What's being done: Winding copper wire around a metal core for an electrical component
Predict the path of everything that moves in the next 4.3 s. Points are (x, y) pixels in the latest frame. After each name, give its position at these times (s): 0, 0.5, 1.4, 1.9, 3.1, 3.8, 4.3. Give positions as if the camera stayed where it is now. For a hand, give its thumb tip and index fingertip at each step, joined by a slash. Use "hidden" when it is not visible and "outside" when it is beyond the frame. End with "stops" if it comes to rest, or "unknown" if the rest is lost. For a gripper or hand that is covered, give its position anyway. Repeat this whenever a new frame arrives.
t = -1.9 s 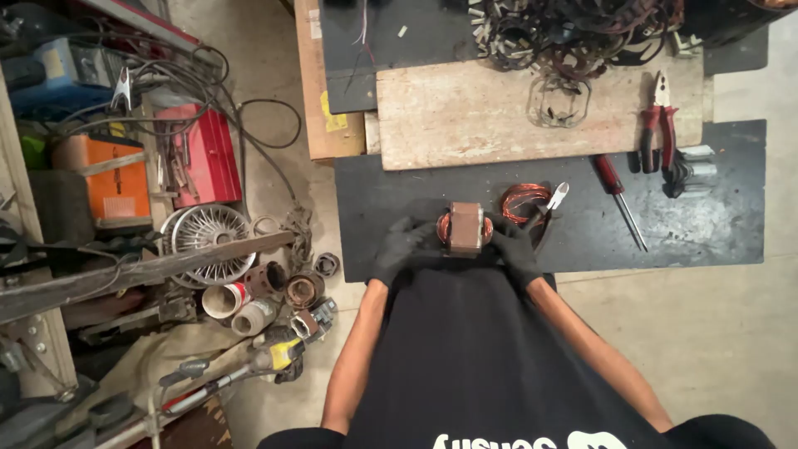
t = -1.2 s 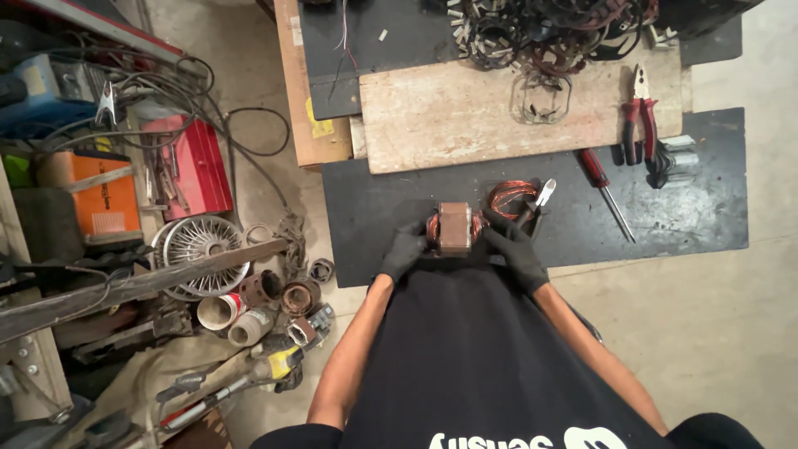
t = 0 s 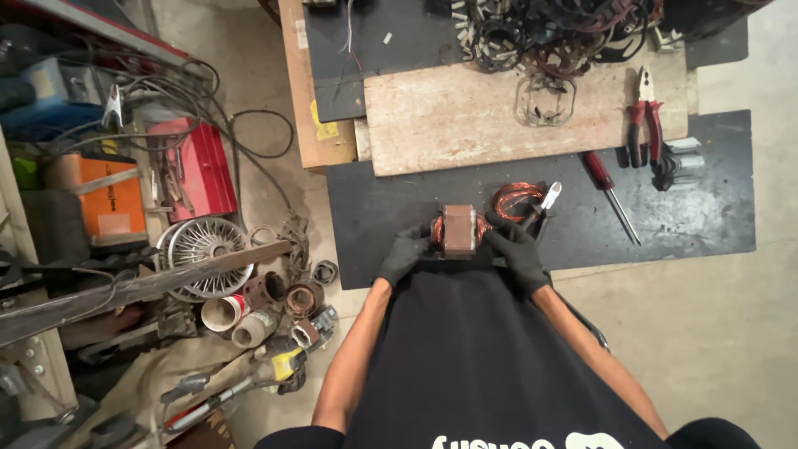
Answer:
left hand: (436, 241)/(438, 230) (428, 222)/(423, 226) (435, 233)/(434, 225) (410, 222)/(425, 223) (410, 218)/(431, 218) (434, 223)/(430, 226) (422, 225)/(417, 229)
right hand: (487, 233)/(491, 219) (475, 224)/(477, 216) (486, 230)/(490, 217) (477, 226)/(479, 220) (476, 218)/(477, 212) (467, 222)/(468, 217) (468, 220)/(467, 215)

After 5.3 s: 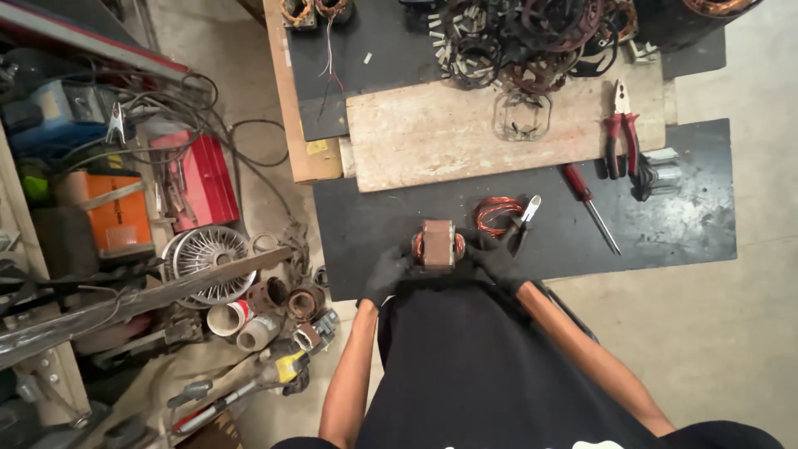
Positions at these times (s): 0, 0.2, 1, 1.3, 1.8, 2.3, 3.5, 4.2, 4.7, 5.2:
loose coil of copper wire: (499, 216) (499, 216) (499, 216) (499, 216) (499, 216) (499, 216) (499, 216) (504, 206) (513, 205) (513, 205)
black-handled diagonal cutters: (522, 224) (522, 224) (522, 224) (522, 224) (522, 224) (522, 224) (559, 231) stops
left hand: (422, 253)/(423, 246) (422, 255)/(422, 244) (416, 264)/(421, 250) (419, 257)/(419, 246) (423, 249)/(422, 241) (416, 251)/(420, 243) (402, 252)/(412, 255) (412, 243)/(423, 248) (415, 242)/(427, 248) (432, 265)/(428, 252)
right hand: (457, 246)/(458, 231) (467, 249)/(466, 238) (453, 263)/(457, 248) (450, 257)/(453, 247) (451, 255)/(455, 244) (468, 252)/(468, 243) (548, 233)/(578, 235) (488, 231)/(496, 226) (499, 241)/(520, 215) (465, 240)/(454, 229)

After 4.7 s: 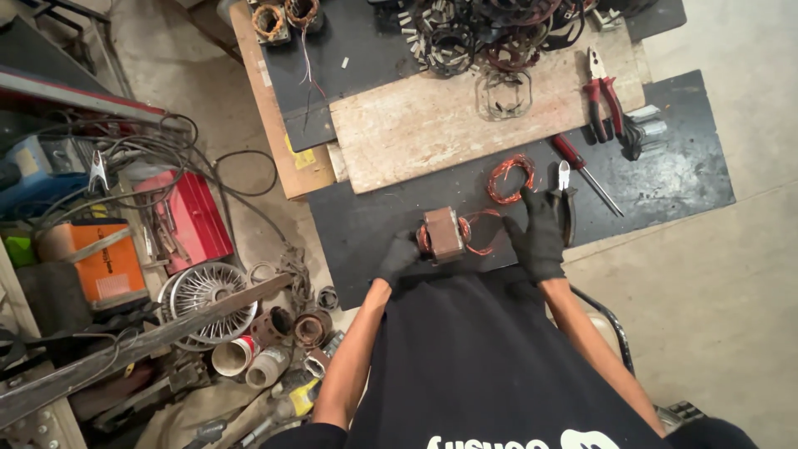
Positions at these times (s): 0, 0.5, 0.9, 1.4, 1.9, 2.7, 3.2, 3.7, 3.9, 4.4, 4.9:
loose coil of copper wire: (511, 180) (511, 180) (511, 180) (511, 180) (511, 180) (511, 180) (511, 180) (512, 186) (509, 187) (495, 186) (498, 182)
left hand: (420, 233)/(433, 237) (440, 255)/(434, 243) (444, 240)/(444, 235) (432, 268)/(431, 274) (471, 260)/(457, 240) (440, 258)/(438, 262) (509, 245)/(474, 225) (500, 239)/(492, 244) (502, 222)/(486, 227) (503, 247)/(498, 242) (511, 255)/(504, 237)
right hand: (507, 215)/(523, 186) (472, 220)/(459, 211) (490, 216)/(481, 210) (472, 222)/(466, 215) (513, 210)/(510, 205) (558, 227)/(564, 245) (513, 253)/(515, 261) (534, 238)/(535, 242) (501, 218)/(499, 209) (497, 207)/(486, 206) (484, 220)/(483, 219)

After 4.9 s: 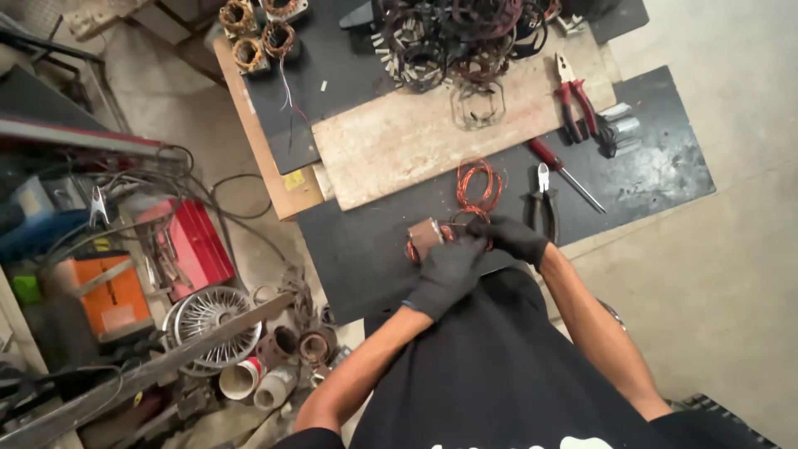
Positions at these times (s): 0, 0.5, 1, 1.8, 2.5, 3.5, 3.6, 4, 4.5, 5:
loose coil of copper wire: (479, 187) (467, 190) (467, 186) (477, 193) (472, 201) (477, 213) (477, 211) (482, 192) (485, 194) (493, 201)
left hand: (494, 258)/(486, 241) (477, 212)/(480, 224) (471, 216)/(465, 195) (485, 198)/(480, 193) (467, 177)/(467, 176) (490, 207)/(469, 184) (474, 194)/(457, 170) (476, 193)/(451, 177) (473, 195)/(466, 181) (480, 192)/(474, 191)
right hand: (468, 226)/(467, 225) (472, 231)/(477, 241) (481, 215)/(487, 214) (480, 204)/(478, 192) (458, 191)/(460, 180) (470, 197)/(470, 187) (469, 193)/(467, 180) (471, 186)/(487, 171) (475, 203)/(494, 172) (482, 188)/(487, 211)

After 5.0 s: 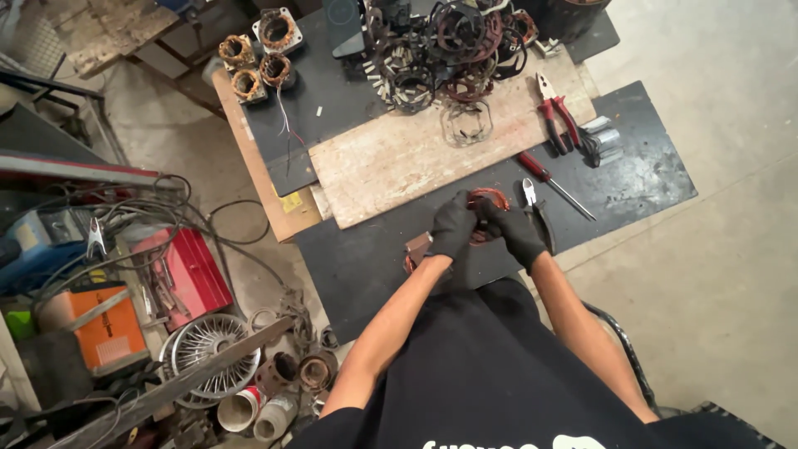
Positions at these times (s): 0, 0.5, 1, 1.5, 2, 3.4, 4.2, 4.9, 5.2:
loose coil of copper wire: (487, 212) (483, 212) (485, 213) (479, 214) (483, 199) (469, 199) (458, 185) (488, 158) (493, 175)
left hand: (474, 204)/(469, 203) (480, 212)/(477, 187) (496, 238)/(471, 182) (494, 228)/(475, 188) (479, 210)/(476, 185) (430, 188)/(443, 193) (438, 184)/(449, 188) (507, 172)/(475, 115) (489, 182)/(478, 132)
right hand: (477, 199)/(483, 220) (481, 195)/(494, 213) (481, 190)/(481, 214) (479, 191)/(463, 204) (493, 200)/(473, 209) (475, 198)/(465, 205) (476, 177)/(471, 185) (512, 158)/(504, 164) (523, 159)/(513, 170)

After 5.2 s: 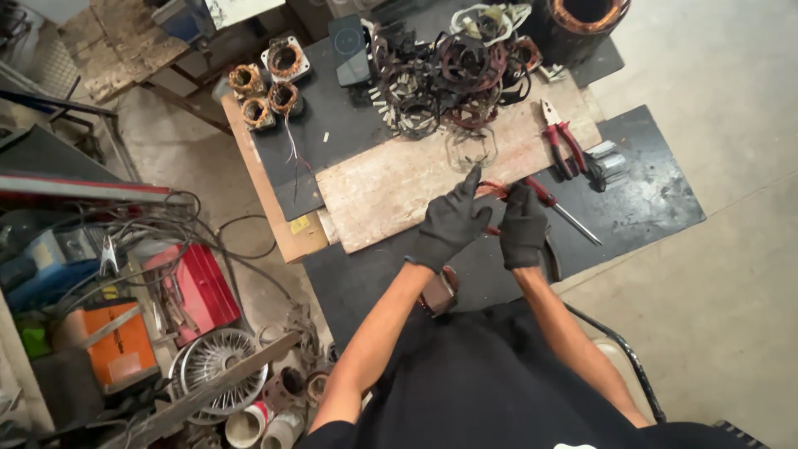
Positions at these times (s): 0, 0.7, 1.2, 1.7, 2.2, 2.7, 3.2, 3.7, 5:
loose coil of copper wire: (494, 206) (493, 230) (486, 211) (489, 217) (491, 239) stops
left hand: (490, 213)/(478, 164) (482, 219)/(486, 212) (480, 198)/(475, 201) (485, 184)/(482, 201) (498, 233)/(492, 215) (433, 228)/(427, 221) (364, 313)/(377, 304) (382, 293)/(404, 278) (388, 289)/(402, 293)
right hand: (523, 190)/(514, 200) (513, 196)/(506, 214) (491, 209)/(495, 214) (487, 210)/(494, 212) (496, 230)/(498, 238) (504, 239)/(510, 248) (460, 274)/(450, 258) (448, 266)/(443, 260) (446, 274)/(444, 268)

